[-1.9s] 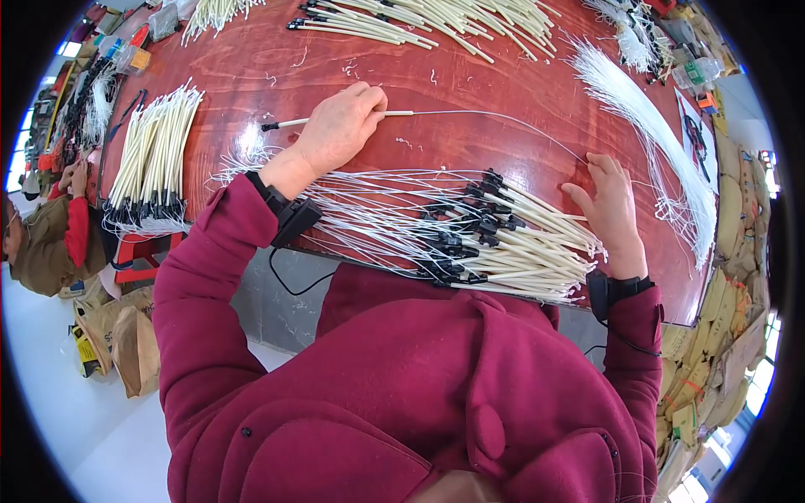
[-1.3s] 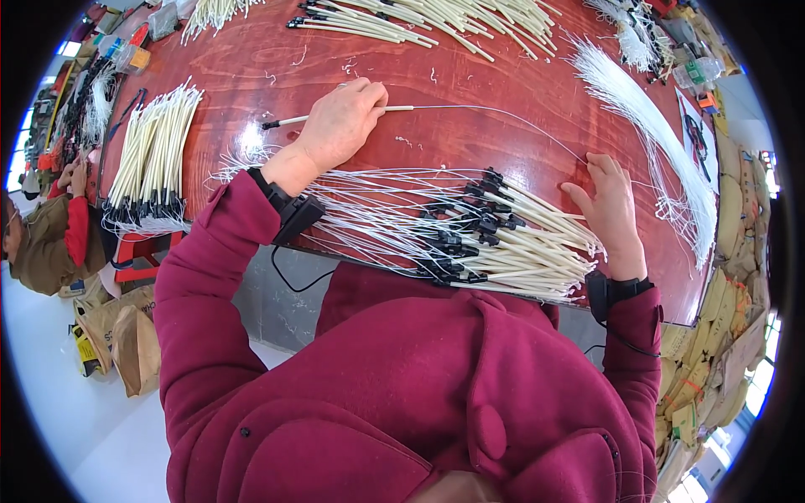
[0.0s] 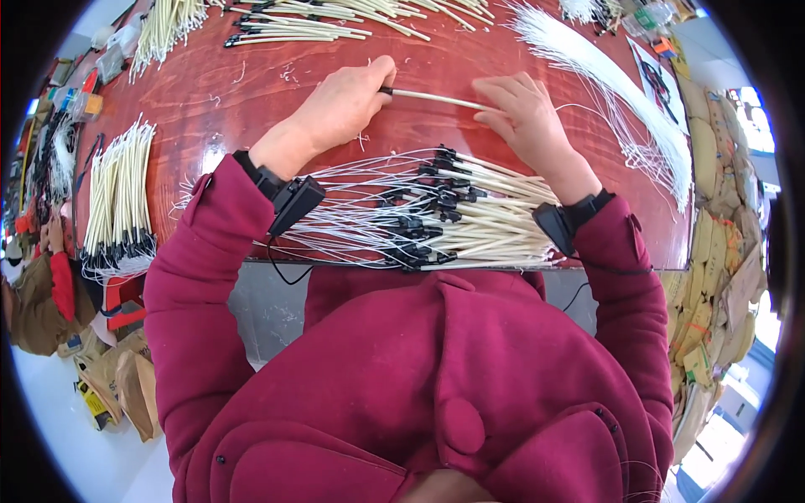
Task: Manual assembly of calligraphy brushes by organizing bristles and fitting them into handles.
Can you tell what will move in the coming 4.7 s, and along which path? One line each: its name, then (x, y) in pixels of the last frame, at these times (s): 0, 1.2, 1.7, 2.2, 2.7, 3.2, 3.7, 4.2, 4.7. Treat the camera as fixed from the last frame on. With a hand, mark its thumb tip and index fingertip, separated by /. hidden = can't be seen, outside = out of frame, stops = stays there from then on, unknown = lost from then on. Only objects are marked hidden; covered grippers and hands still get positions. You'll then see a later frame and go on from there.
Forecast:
cream tube with black tip: (440, 99) (507, 175) (507, 175) hidden hidden hidden hidden hidden hidden
thin white string: hidden (580, 134) (557, 121) (491, 117) (481, 125) stops
cream tube with black tip: hidden hidden hidden hidden hidden hidden (258, 108) (270, 120) (277, 115)
left hand: (387, 99)/(383, 83) (523, 98)/(529, 68) (454, 81)/(449, 81) (353, 112)/(346, 111) (319, 51)/(310, 44) (288, 15)/(296, 12) (312, 95)/(314, 89) (324, 111)/(325, 104) (333, 110)/(333, 103)
right hand: (487, 110)/(483, 78) (583, 158)/(589, 130) (576, 154)/(579, 122) (528, 163)/(529, 121) (524, 172)/(530, 127) (521, 171)/(531, 129) (519, 168)/(529, 125) stops

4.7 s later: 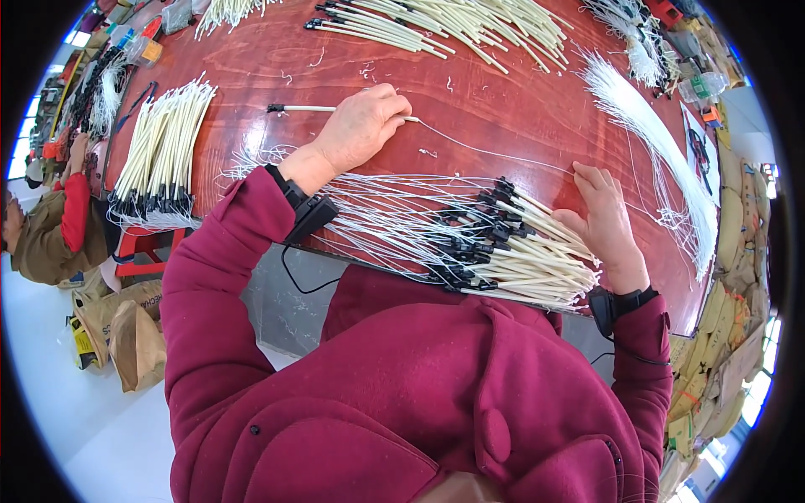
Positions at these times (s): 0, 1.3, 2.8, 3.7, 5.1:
thin white string: (535, 162) (542, 154) (376, 156) (426, 164) hidden
cream tube with black tip: (343, 109) (400, 113) (536, 202) (550, 211) hidden
bundle of strung cream tubes: (501, 243) (501, 243) (501, 243) (517, 237) (483, 166)
left hand: (402, 119)/(404, 112) (458, 134)/(456, 134) (279, 144)/(272, 142) (503, 282)/(570, 226) (501, 173)/(494, 138)
right hand: (560, 214)/(576, 172) (552, 207)/(573, 167) (580, 234)/(583, 226) (604, 255)/(614, 226) (540, 161)/(499, 172)

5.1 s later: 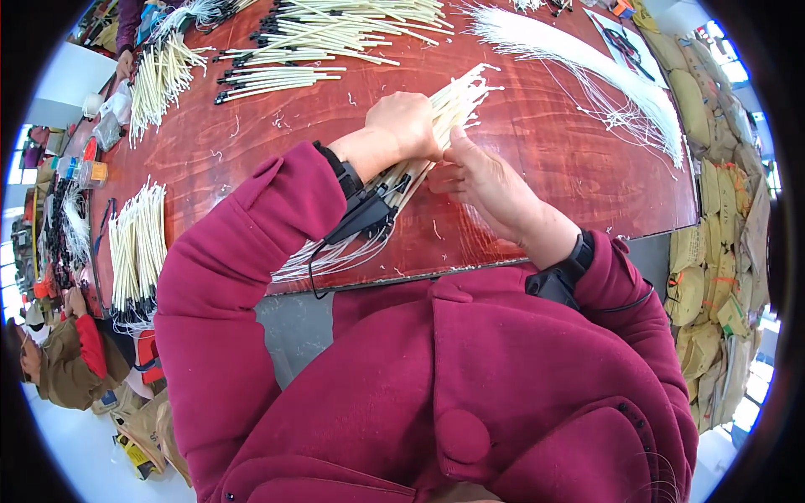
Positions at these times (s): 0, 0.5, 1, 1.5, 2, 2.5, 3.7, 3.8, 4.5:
bundle of strung cream tubes: (415, 157) (413, 171) (417, 173) (416, 170) (413, 139) (392, 98) (363, 150) (360, 145) (370, 165)
left hand: (433, 156)/(415, 127) (441, 176)/(421, 162) (441, 185)/(429, 173) (437, 188)/(435, 162) (431, 155)/(429, 123) (411, 102)/(388, 54) (383, 169)/(360, 141) (382, 170)/(361, 145) (395, 195)/(380, 160)
right hand: (453, 129)/(428, 156) (448, 156)/(422, 169) (444, 166)/(430, 184) (437, 167)/(425, 184) (441, 140)/(425, 147) (417, 87)/(389, 96) (349, 180)/(353, 152) (349, 183)/(354, 154) (335, 222)/(338, 178)

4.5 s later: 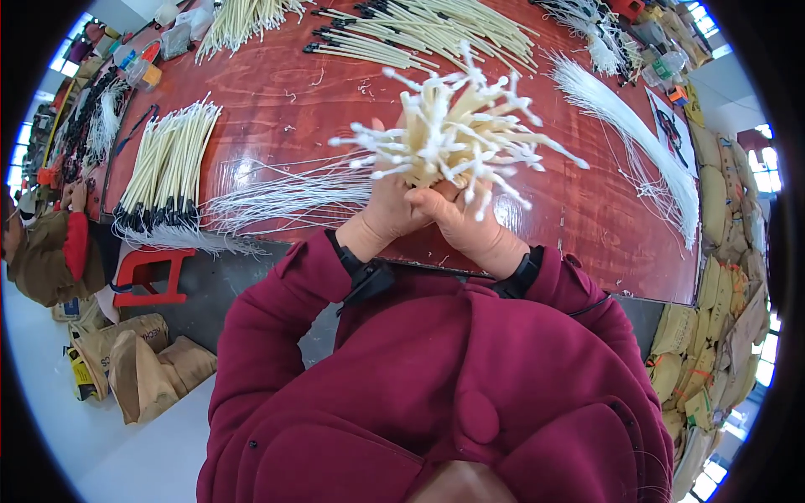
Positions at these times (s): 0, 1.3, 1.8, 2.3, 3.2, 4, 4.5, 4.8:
bundle of strung cream tubes: (440, 157) (411, 121) (424, 124) (354, 117) (89, 187) (169, 158) stops
left hand: (462, 187)/(456, 153) (432, 126)/(428, 111) (444, 127)/(441, 111) (381, 104)/(387, 91) (103, 179)/(87, 182) (192, 135)/(157, 141) (199, 132)/(149, 132) (191, 139)/(141, 146)
right hand: (406, 190)/(417, 155) (394, 184)/(434, 132) (394, 178)/(444, 125) (464, 152)/(458, 97) (424, 197)/(403, 207) (434, 195)/(423, 200) (436, 194)/(425, 194) (439, 195)/(429, 196)

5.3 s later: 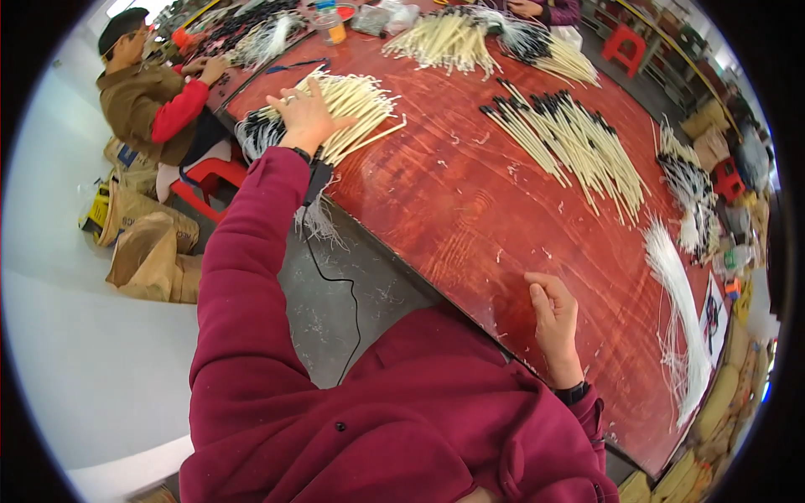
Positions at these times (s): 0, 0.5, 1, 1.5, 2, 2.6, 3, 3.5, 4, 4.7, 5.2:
thin white string: hidden hidden (661, 313) (631, 331) (604, 319) (605, 316) (595, 315) (584, 312) stops
cream tube with black tip: hidden hidden hidden hidden hidden hidden hidden hidden hidden (460, 212) (461, 239)
left hand: (354, 120)/(310, 76) (438, 133)/(426, 93) (625, 302)/(633, 288) (621, 300)/(620, 296) (527, 251)/(524, 248) (535, 261)/(536, 253) (519, 253)/(521, 240) (516, 251)/(513, 242) (533, 175)/(536, 167) (500, 223)/(503, 219) (498, 254)/(500, 250)
right hand: (535, 287)/(530, 280) (566, 310)/(572, 297) (635, 326)/(657, 324) (605, 356)/(626, 342) (606, 356)/(622, 340) (604, 355)/(618, 339) (603, 355)/(617, 339) (605, 354)/(617, 338) (606, 354)/(617, 340) stops

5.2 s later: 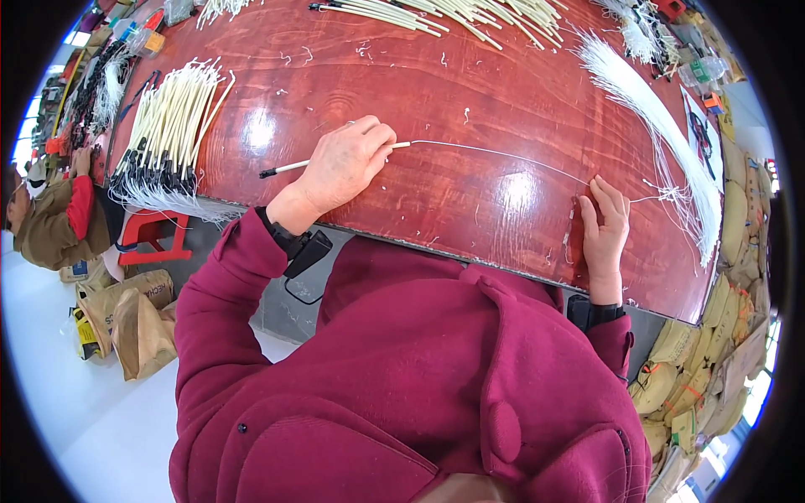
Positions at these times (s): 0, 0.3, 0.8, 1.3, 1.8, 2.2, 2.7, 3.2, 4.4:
thin white string: (535, 162) (535, 161) (582, 168) (600, 179) (360, 227) (406, 231) stops
cream tube with black tip: (336, 157) (338, 158) (445, 150) (440, 159) (516, 226) (528, 216) (491, 257) stops
thin white string: hidden hidden hidden hidden (617, 149) (613, 146) (589, 194) (582, 210) (585, 204)
left hand: (387, 148)/(387, 143) (388, 148)/(388, 142) (500, 171)/(500, 165) (376, 153)/(372, 134) (266, 157)/(262, 134) (497, 241)/(500, 217) (573, 173)/(583, 163) (537, 193)/(536, 183) (515, 195)/(527, 185)
right hand: (587, 198)/(593, 182) (586, 199)/(593, 183) (525, 197)/(533, 157) (507, 179)/(507, 170) (579, 230)/(583, 210) (607, 158)/(619, 143) (584, 231)/(589, 208) (607, 245)/(602, 219) (605, 233)/(603, 207)

